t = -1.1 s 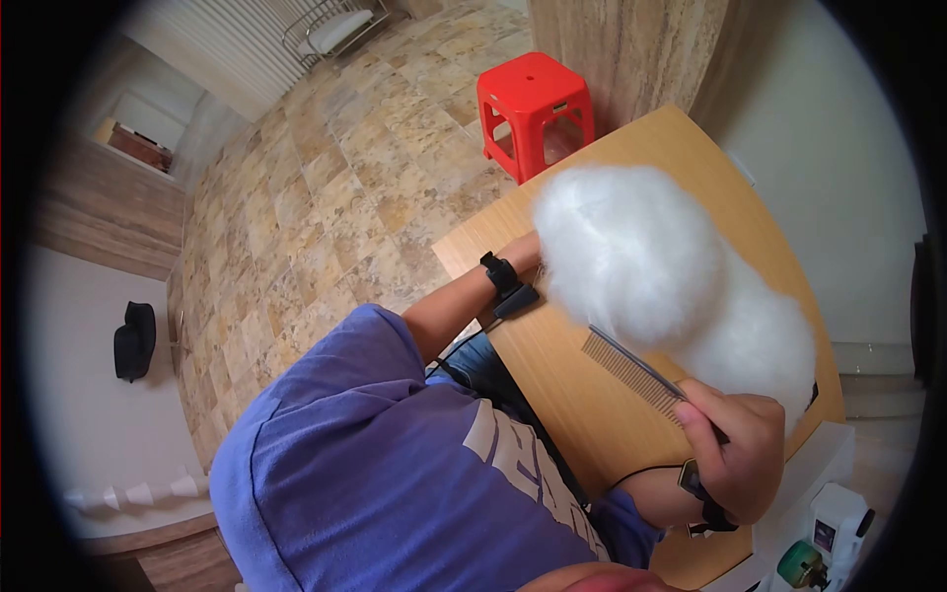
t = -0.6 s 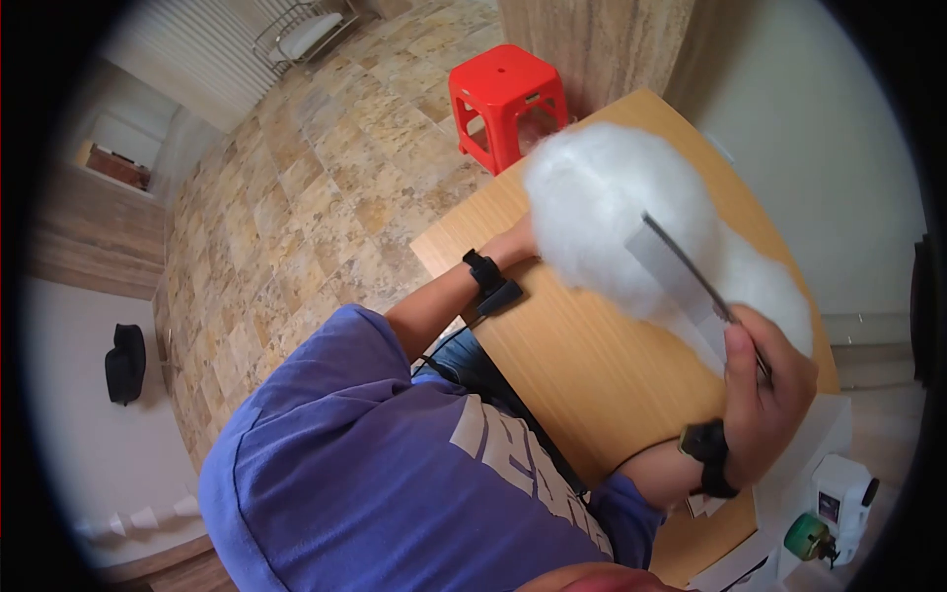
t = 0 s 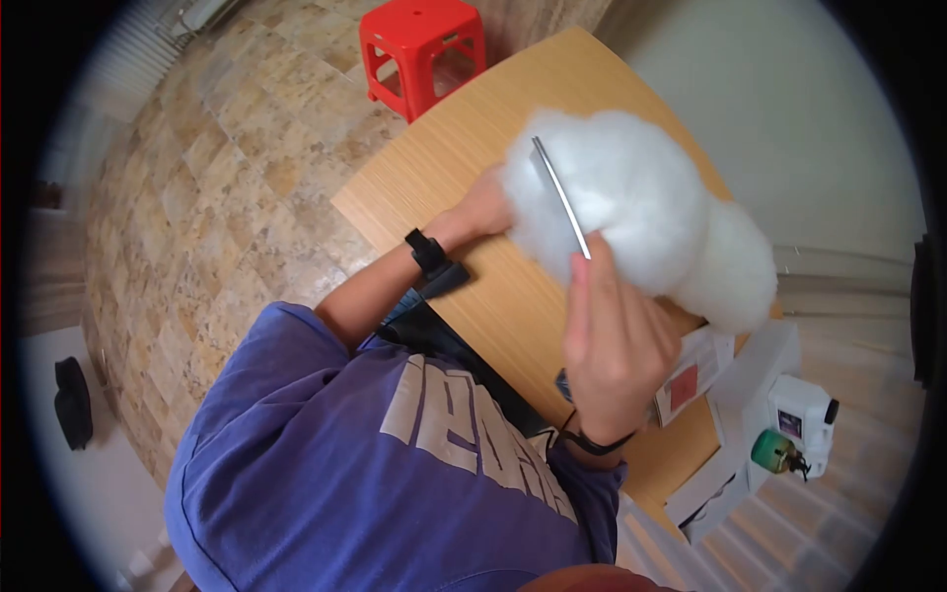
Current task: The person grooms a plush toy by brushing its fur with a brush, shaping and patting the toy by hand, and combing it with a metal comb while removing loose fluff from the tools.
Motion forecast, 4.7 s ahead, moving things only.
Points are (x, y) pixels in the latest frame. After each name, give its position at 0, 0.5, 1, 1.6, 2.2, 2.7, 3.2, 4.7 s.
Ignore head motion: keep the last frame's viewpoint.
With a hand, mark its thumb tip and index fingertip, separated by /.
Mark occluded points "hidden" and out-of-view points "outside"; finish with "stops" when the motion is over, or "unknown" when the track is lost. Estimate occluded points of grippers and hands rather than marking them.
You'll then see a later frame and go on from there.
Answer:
white fluffy plush toy: (633, 219) (635, 224) (635, 202) (646, 207) (649, 206) (645, 213) (648, 211) (660, 199)
metal comb: (565, 215) (566, 202) (581, 166) (581, 191) (608, 223) (601, 229) (600, 210) (439, 220)
left hand: (535, 203)/(544, 185) (539, 206)/(550, 190) (571, 248)/(585, 206) (625, 234)/(630, 191) (617, 227)/(622, 185) (616, 234)/(624, 197) (613, 230)/(625, 204) (607, 214)/(622, 196)
right hand: (591, 258)/(599, 238) (575, 250)/(599, 235) (592, 206)/(614, 191) (573, 243)/(605, 220) (627, 302)/(628, 250) (607, 302)/(644, 260) (578, 274)/(594, 281) (460, 285)/(458, 293)

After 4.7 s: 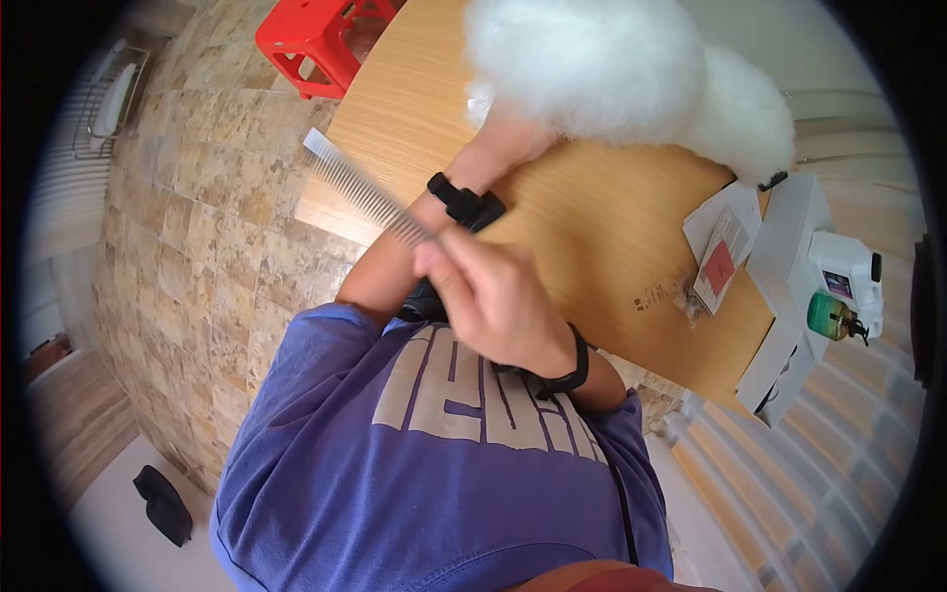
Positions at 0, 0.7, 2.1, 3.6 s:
white fluffy plush toy: (621, 77) (620, 76) (619, 85) (655, 159)
metal comb: (377, 200) (473, 161) (466, 189) (574, 185)
left hand: (572, 112)/(579, 88) (562, 115)/(571, 94) (580, 114)/(587, 92) (584, 171)/(581, 160)
right hand: (427, 257)/(432, 264) (494, 188)/(488, 217) (505, 247)/(505, 250) (584, 255)/(578, 215)

